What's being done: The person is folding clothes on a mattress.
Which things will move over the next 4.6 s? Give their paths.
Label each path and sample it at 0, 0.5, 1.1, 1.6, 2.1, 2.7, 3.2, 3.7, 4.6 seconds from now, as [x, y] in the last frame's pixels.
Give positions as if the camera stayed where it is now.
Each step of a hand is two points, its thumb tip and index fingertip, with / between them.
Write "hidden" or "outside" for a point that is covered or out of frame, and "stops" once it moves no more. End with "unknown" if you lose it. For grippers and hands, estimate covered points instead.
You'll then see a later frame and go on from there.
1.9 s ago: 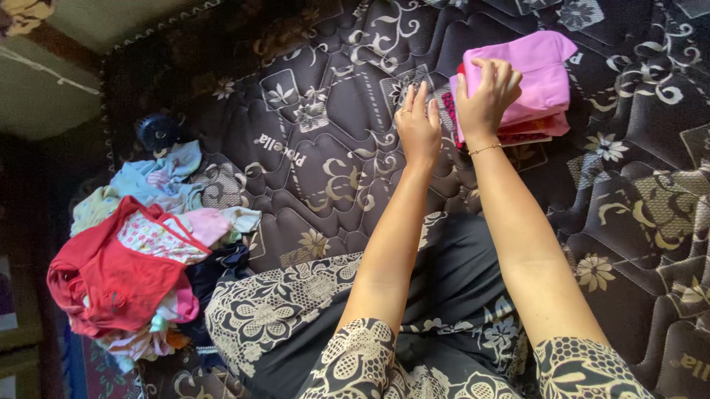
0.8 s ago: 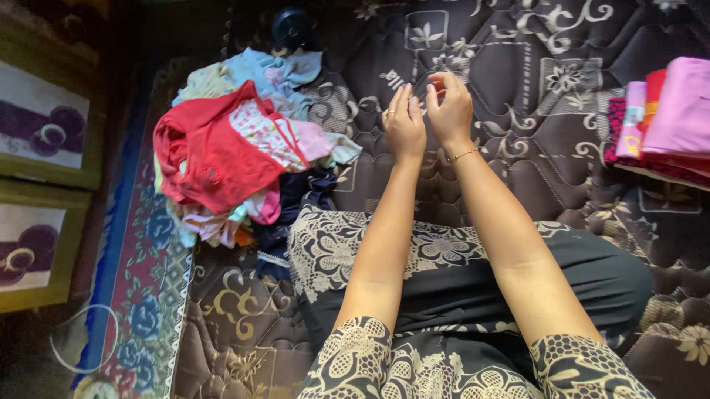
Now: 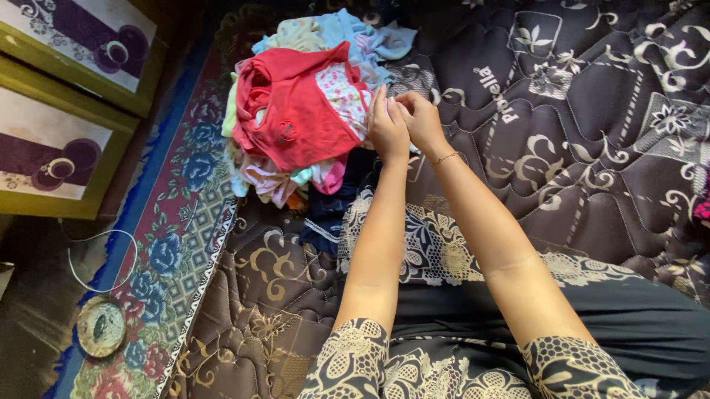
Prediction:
red child's top with floral panel: [300, 106] [304, 105] [324, 97] [387, 100] [487, 135] [512, 143] [515, 142] [509, 140] [517, 140]
left hand: [389, 99]/[382, 86] [366, 97]/[361, 83] [411, 86]/[407, 72] [498, 92]/[499, 74] [595, 128]/[599, 112] [627, 153]/[629, 140] [612, 145]/[612, 132] [545, 127]/[546, 114] [494, 135]/[487, 113]
right hand: [394, 103]/[396, 101] [371, 108]/[377, 108] [412, 98]/[422, 97] [493, 99]/[501, 105] [582, 134]/[589, 142] [613, 153]/[616, 159] [613, 145]/[623, 144] [550, 128]/[555, 126] [518, 131]/[530, 129]

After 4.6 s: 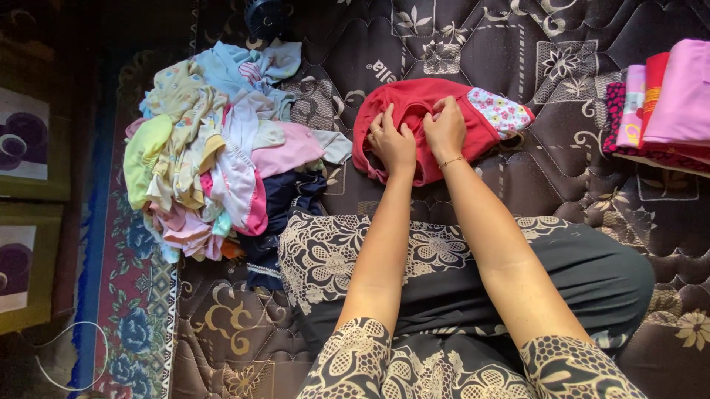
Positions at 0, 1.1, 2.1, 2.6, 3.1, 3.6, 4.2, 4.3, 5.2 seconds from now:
red child's top with floral panel: [427, 124] [474, 122] [462, 139] [459, 144] [445, 142] [437, 143] [412, 158] [415, 159] [451, 132]
left hand: [405, 125]/[391, 105] [464, 116]/[460, 117] [429, 106]/[421, 95] [431, 103]/[431, 100] [388, 102]/[390, 103] [373, 107]/[376, 109] [363, 102]/[364, 102] [364, 101]/[360, 95] [422, 113]/[412, 88]
right hand: [428, 114]/[437, 109] [483, 76]/[487, 57] [466, 85]/[460, 58] [455, 93]/[450, 71] [445, 108]/[449, 95] [426, 150]/[431, 122] [416, 152]/[400, 141] [423, 151]/[401, 139] [478, 110]/[483, 107]

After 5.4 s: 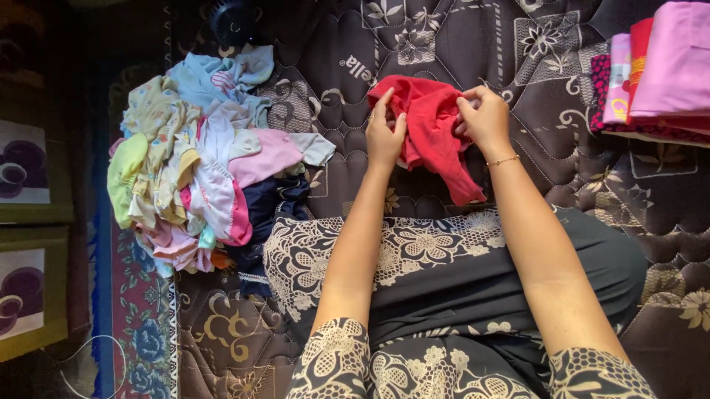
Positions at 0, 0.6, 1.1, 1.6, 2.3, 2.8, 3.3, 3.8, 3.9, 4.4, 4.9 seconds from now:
left hand: [403, 113]/[390, 88] [404, 123]/[393, 106] [438, 144]/[424, 116] [427, 144]/[419, 114] [413, 137]/[403, 112] [401, 140]/[397, 117] [384, 137]/[379, 116] [360, 132]/[357, 121] [360, 133]/[356, 122] [373, 137]/[369, 125] [364, 139]/[364, 125]
right hand: [459, 99]/[459, 100] [450, 103]/[464, 72] [440, 116]/[448, 86] [426, 145]/[440, 95] [439, 159]/[461, 94] [444, 154]/[464, 93] [466, 142]/[469, 97] [471, 131]/[472, 98] [469, 131]/[471, 100] [449, 153]/[456, 99] [467, 140]/[465, 93]

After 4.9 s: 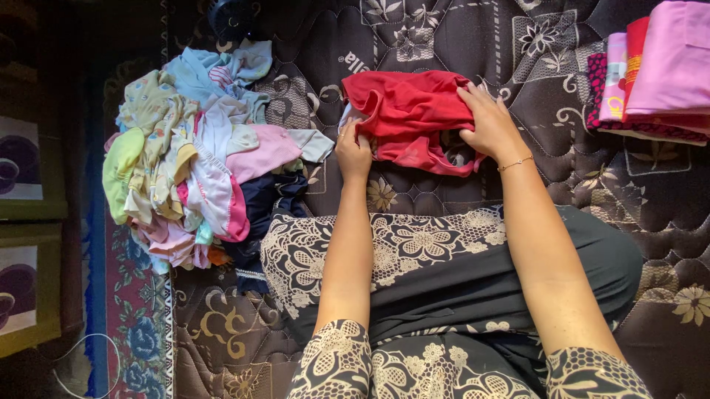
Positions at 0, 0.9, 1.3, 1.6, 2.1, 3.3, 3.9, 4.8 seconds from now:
left hand: [359, 133]/[359, 119] [368, 122]/[366, 116] [377, 136]/[373, 118] [379, 135]/[374, 119] [377, 138]/[377, 122] [351, 109]/[355, 109] [344, 111]/[347, 113] [363, 117]/[356, 110]
right hand: [462, 134]/[460, 87] [475, 112]/[484, 91] [463, 118]/[474, 86] [453, 114]/[461, 101] [450, 113]/[458, 107] [469, 95]/[479, 86] [485, 98]/[491, 91] [434, 129]/[444, 103]

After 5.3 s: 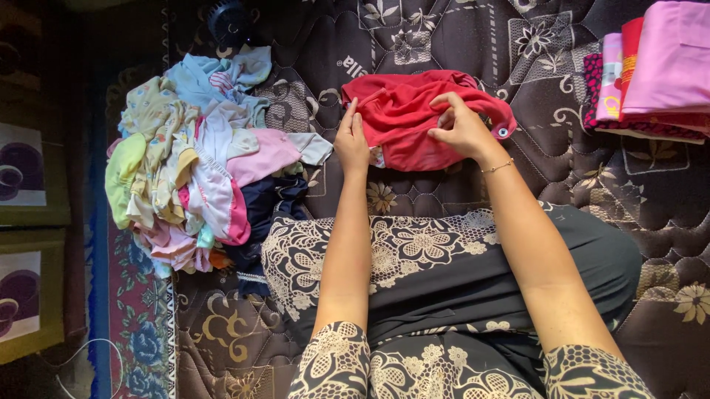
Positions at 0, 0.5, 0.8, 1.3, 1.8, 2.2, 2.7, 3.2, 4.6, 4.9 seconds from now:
red child's top with floral panel: [422, 117] [421, 114] [421, 113] [417, 114] [413, 110] [407, 109] [406, 109] [403, 108] [408, 90] [409, 67]
left hand: [357, 113]/[354, 99] [391, 127]/[382, 108] [392, 136]/[390, 115] [377, 118]/[375, 109] [359, 115]/[356, 107] [340, 117]/[339, 104] [336, 113]/[335, 105] [337, 109]/[330, 112] [335, 80]/[341, 77] [350, 62]/[349, 58]
right hand: [430, 135]/[433, 106] [439, 110]/[433, 99] [439, 106]/[433, 95] [433, 127]/[442, 112] [446, 122]/[450, 114] [444, 110]/[456, 103] [460, 110]/[474, 103] [481, 92]/[490, 84] [485, 66]/[479, 53] [479, 49]/[477, 34]

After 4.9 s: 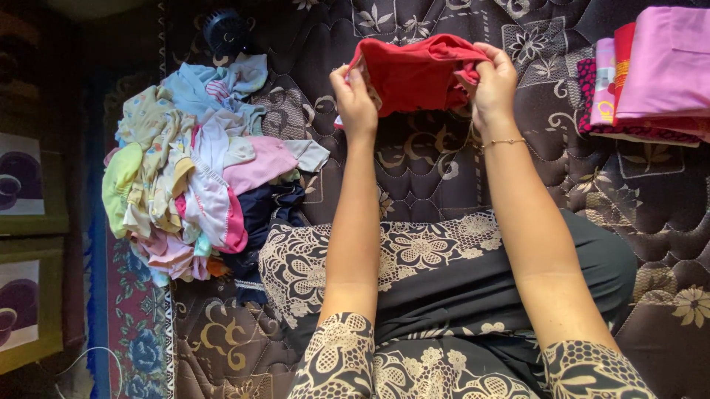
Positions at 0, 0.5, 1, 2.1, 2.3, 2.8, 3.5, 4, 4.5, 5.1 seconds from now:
red child's top with floral panel: [410, 75] [400, 30] outside [410, 83] [410, 90] [411, 104] [411, 110] [416, 108] [419, 106] [421, 102]
left hand: [352, 71]/[351, 67] [341, 3]/outside outside [370, 137]/[374, 128] [368, 144]/[369, 137] [368, 148]/[361, 149] [402, 124]/[401, 100] [405, 125]/[387, 96] [396, 125]/[380, 100] [439, 139]/[424, 106]
right hand: [478, 58]/[476, 44] outside unknown

